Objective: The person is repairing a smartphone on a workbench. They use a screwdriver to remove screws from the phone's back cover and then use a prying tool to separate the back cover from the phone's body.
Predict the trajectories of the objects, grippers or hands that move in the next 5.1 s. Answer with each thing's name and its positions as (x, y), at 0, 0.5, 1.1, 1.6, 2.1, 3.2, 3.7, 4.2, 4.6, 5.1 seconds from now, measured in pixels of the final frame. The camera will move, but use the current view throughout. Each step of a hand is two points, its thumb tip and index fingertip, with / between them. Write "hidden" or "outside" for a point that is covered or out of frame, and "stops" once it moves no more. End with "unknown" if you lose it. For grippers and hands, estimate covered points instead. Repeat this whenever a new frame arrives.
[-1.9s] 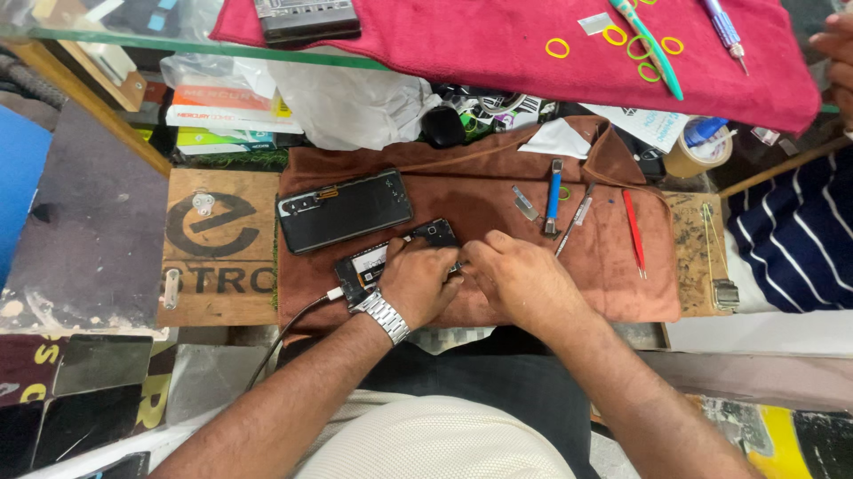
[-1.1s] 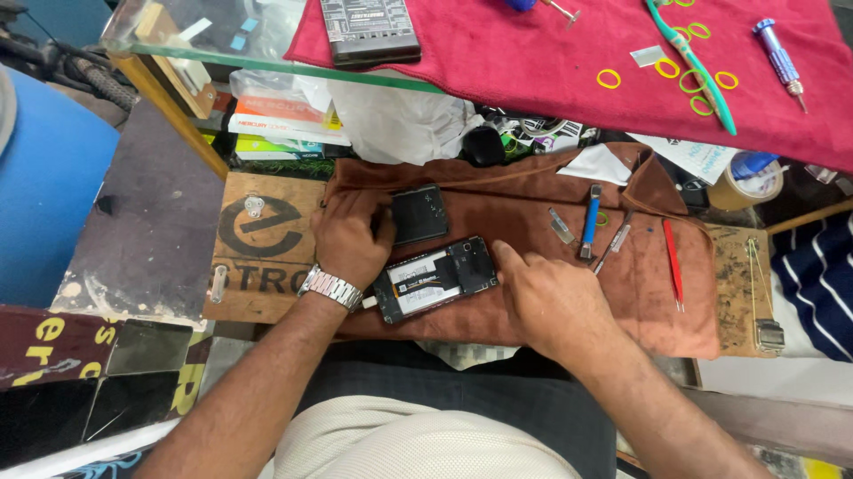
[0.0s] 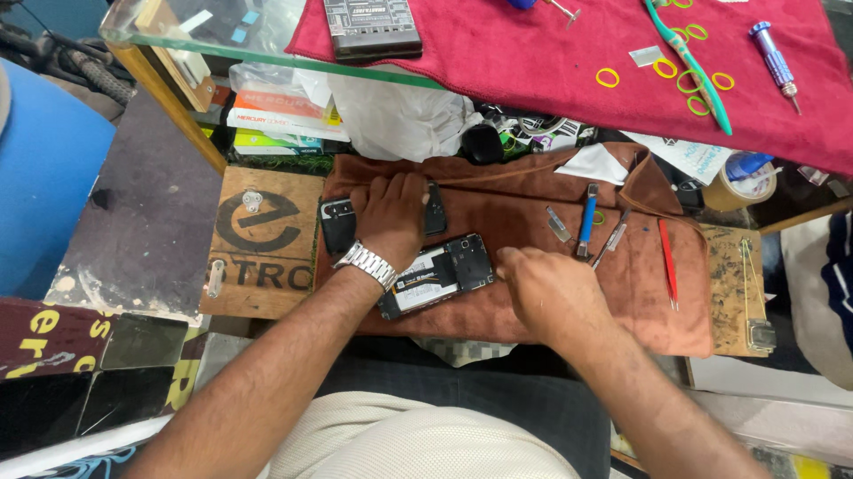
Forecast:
opened black smartphone with exposed battery: (435, 275) (436, 271) (471, 297) (436, 276) (438, 265) (440, 271) (435, 269) (435, 270) (433, 272) (425, 274)
grey precision screwdriver: hidden hidden hidden hidden hidden hidden (502, 263) (487, 261) (471, 257) (463, 256)
left hand: (422, 202)/(420, 193) (460, 248)/(446, 249) (478, 294)/(479, 288) (452, 271)/(453, 267) (444, 261)/(453, 251) (453, 268)/(452, 263) (460, 276)/(451, 269) (460, 275)/(453, 269) (440, 288)/(451, 272) (435, 287)/(448, 269)
right hand: (506, 274)/(509, 263) (503, 284)/(487, 235) (558, 310)/(535, 261) (517, 288)/(499, 262) (516, 287)/(499, 247) (500, 267)/(505, 254) (488, 261)/(496, 246) (493, 272)/(475, 245) (477, 267)/(462, 242) (475, 269)/(459, 247)

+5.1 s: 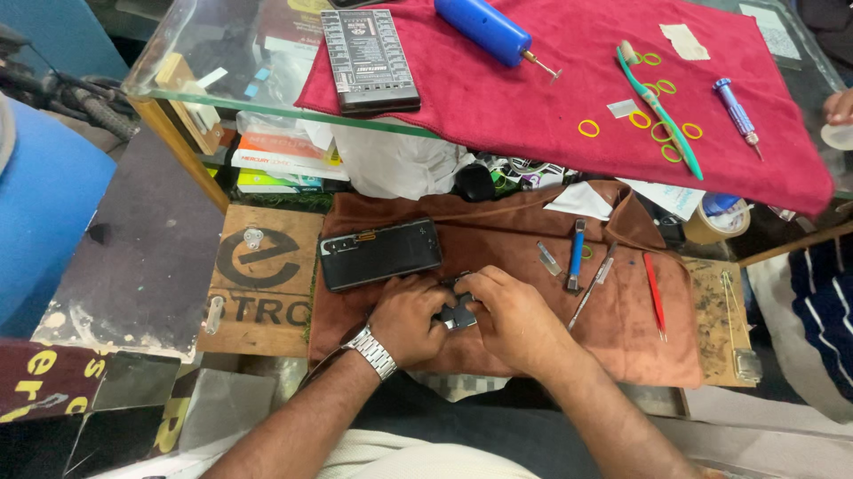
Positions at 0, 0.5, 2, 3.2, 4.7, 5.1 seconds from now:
left hand: (436, 325)/(448, 308) (440, 319)/(442, 293) (411, 231)/(414, 219) (435, 296)/(434, 288) (436, 300)/(436, 287) (440, 305)/(439, 296)
right hand: (476, 310)/(461, 289) (458, 303)/(461, 287) (446, 302)/(459, 297) (464, 316)/(437, 275) (449, 312)/(448, 273) (461, 294)/(459, 273)

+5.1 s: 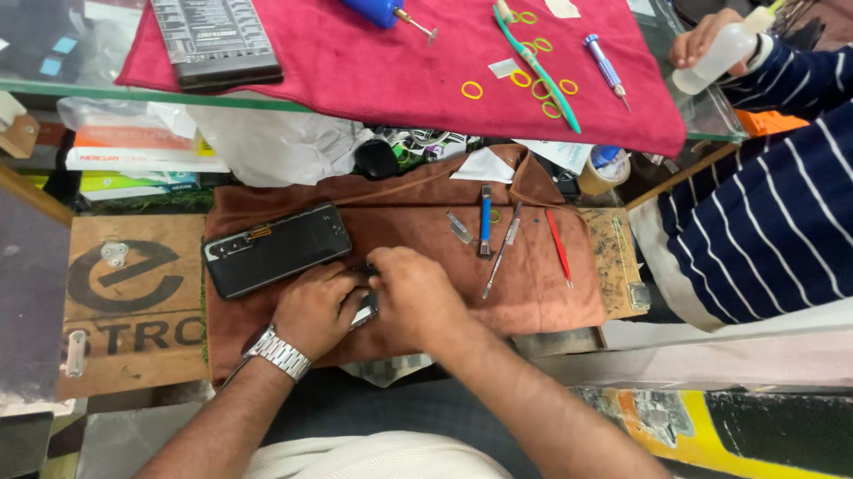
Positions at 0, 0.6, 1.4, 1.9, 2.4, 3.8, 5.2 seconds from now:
opened black smartphone with exposed battery: (341, 303) (354, 301) (351, 301) (354, 299) (357, 289) (340, 302) (341, 302)
grey precision screwdriver: hidden (411, 274) (397, 276) (403, 271) (424, 258) (400, 259) (397, 258)
left hand: (362, 296)/(359, 286) (369, 296)/(364, 288) (367, 295)/(363, 287) (375, 284)/(373, 277) (396, 303)/(394, 261) (386, 345)/(381, 297) (387, 346)/(380, 298)
right hand: (379, 280)/(373, 259) (402, 275)/(403, 255) (402, 287)/(382, 267) (397, 280)/(400, 263) (417, 265)/(422, 250) (399, 271)/(394, 250) (393, 264)/(402, 252)

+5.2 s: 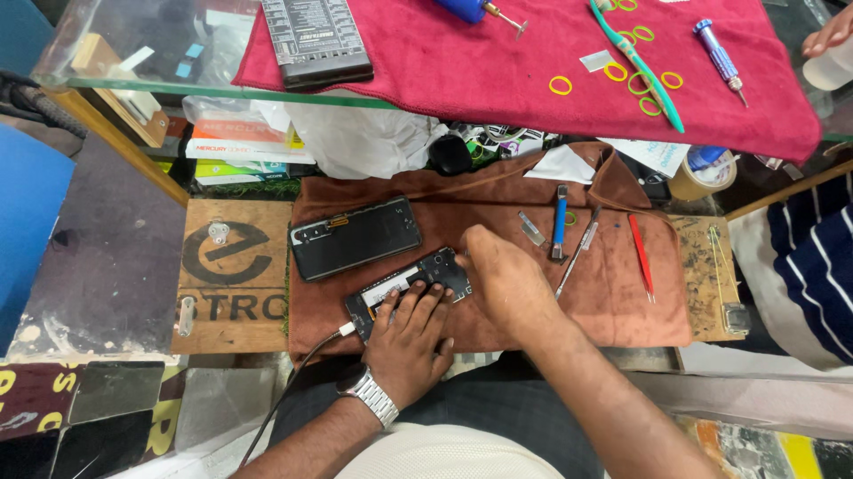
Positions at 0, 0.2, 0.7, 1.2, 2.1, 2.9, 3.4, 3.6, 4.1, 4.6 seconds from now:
grey precision screwdriver: (465, 255) (467, 254) (461, 258) (469, 258) (473, 256) (472, 257) (471, 259) (468, 259) (503, 267) (537, 276)
left hand: (448, 341)/(445, 293) (447, 342)/(444, 294) (447, 341)/(446, 293) (446, 340)/(444, 292) (448, 343)/(446, 294) (448, 342)/(446, 293) (449, 343)/(446, 294) (449, 343)/(447, 294) (449, 344)/(447, 295) (405, 345)/(383, 282)
right hand: (461, 260)/(471, 250) (466, 264)/(460, 239) (463, 261)/(471, 252) (465, 265)/(468, 244) (466, 264)/(480, 252) (468, 266)/(467, 239) (461, 263)/(470, 243) (472, 276)/(456, 252) (477, 270)/(471, 258) (526, 278)/(549, 259)

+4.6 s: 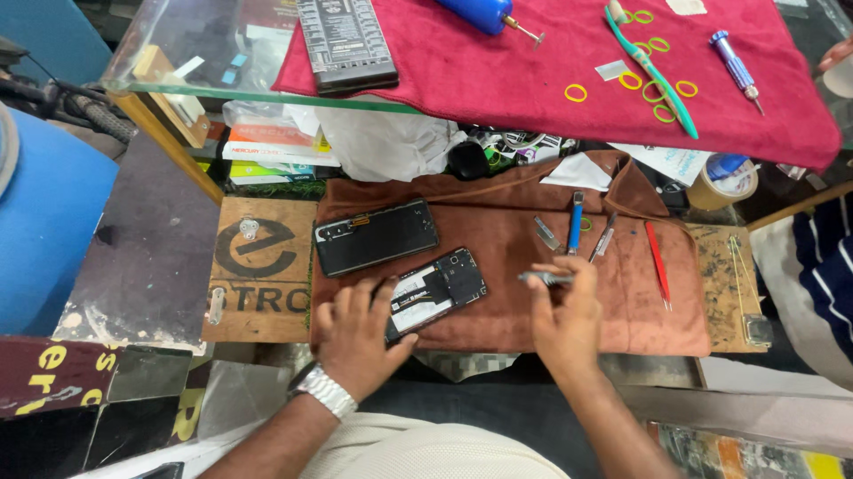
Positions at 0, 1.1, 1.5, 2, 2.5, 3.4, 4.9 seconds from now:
opened black smartphone with exposed battery: (426, 291) (487, 273) (487, 273) (487, 273) (487, 273) (487, 273) (480, 274)
grey precision screwdriver: (546, 278) (576, 312) (578, 313) (554, 338) (541, 342) (526, 335) (481, 281)
left hand: (414, 342)/(394, 279) (422, 231)/(422, 228) (436, 226)/(425, 213) (489, 332)/(488, 330) (491, 341)/(483, 342) (481, 333)/(474, 332) (443, 324)/(423, 261)
right hand: (536, 280)/(559, 261) (563, 313)/(581, 301) (566, 315)/(586, 303) (558, 337)/(571, 327) (540, 343)/(554, 329) (514, 343)/(528, 319) (468, 287)/(490, 263)

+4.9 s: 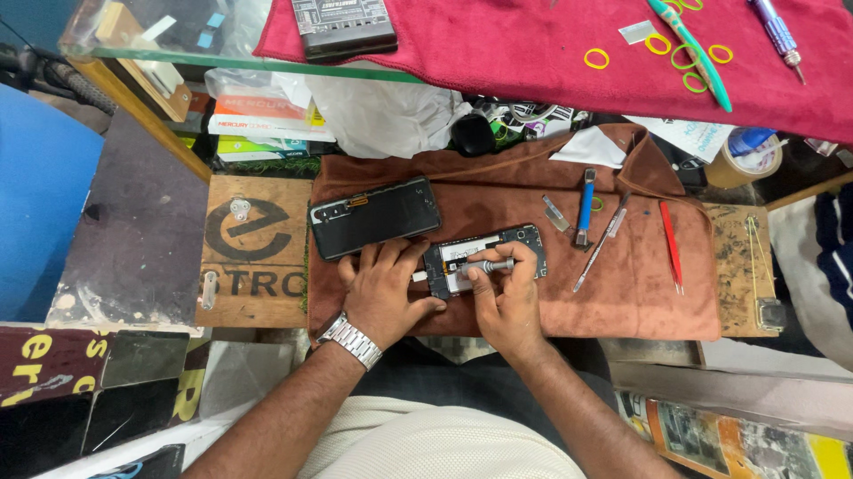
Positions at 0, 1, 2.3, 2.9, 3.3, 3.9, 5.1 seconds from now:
opened black smartphone with exposed battery: (484, 259) (495, 257) (497, 252) (497, 252) (494, 252) (493, 253) (501, 245)
grey precision screwdriver: (485, 266) (448, 266) (443, 276) (444, 269) (441, 270) hidden hidden
left hand: (445, 311)/(424, 245) (435, 264)/(426, 250) (418, 206)/(410, 197) (417, 222)/(403, 228) (422, 264)/(432, 255) (433, 268)/(432, 266) (438, 277)/(435, 266)
right hand: (471, 273)/(494, 248) (458, 287)/(455, 260) (451, 293)/(439, 266) (459, 287)/(450, 259) (453, 282)/(454, 272) (445, 300)/(442, 270) (446, 289)/(443, 265)

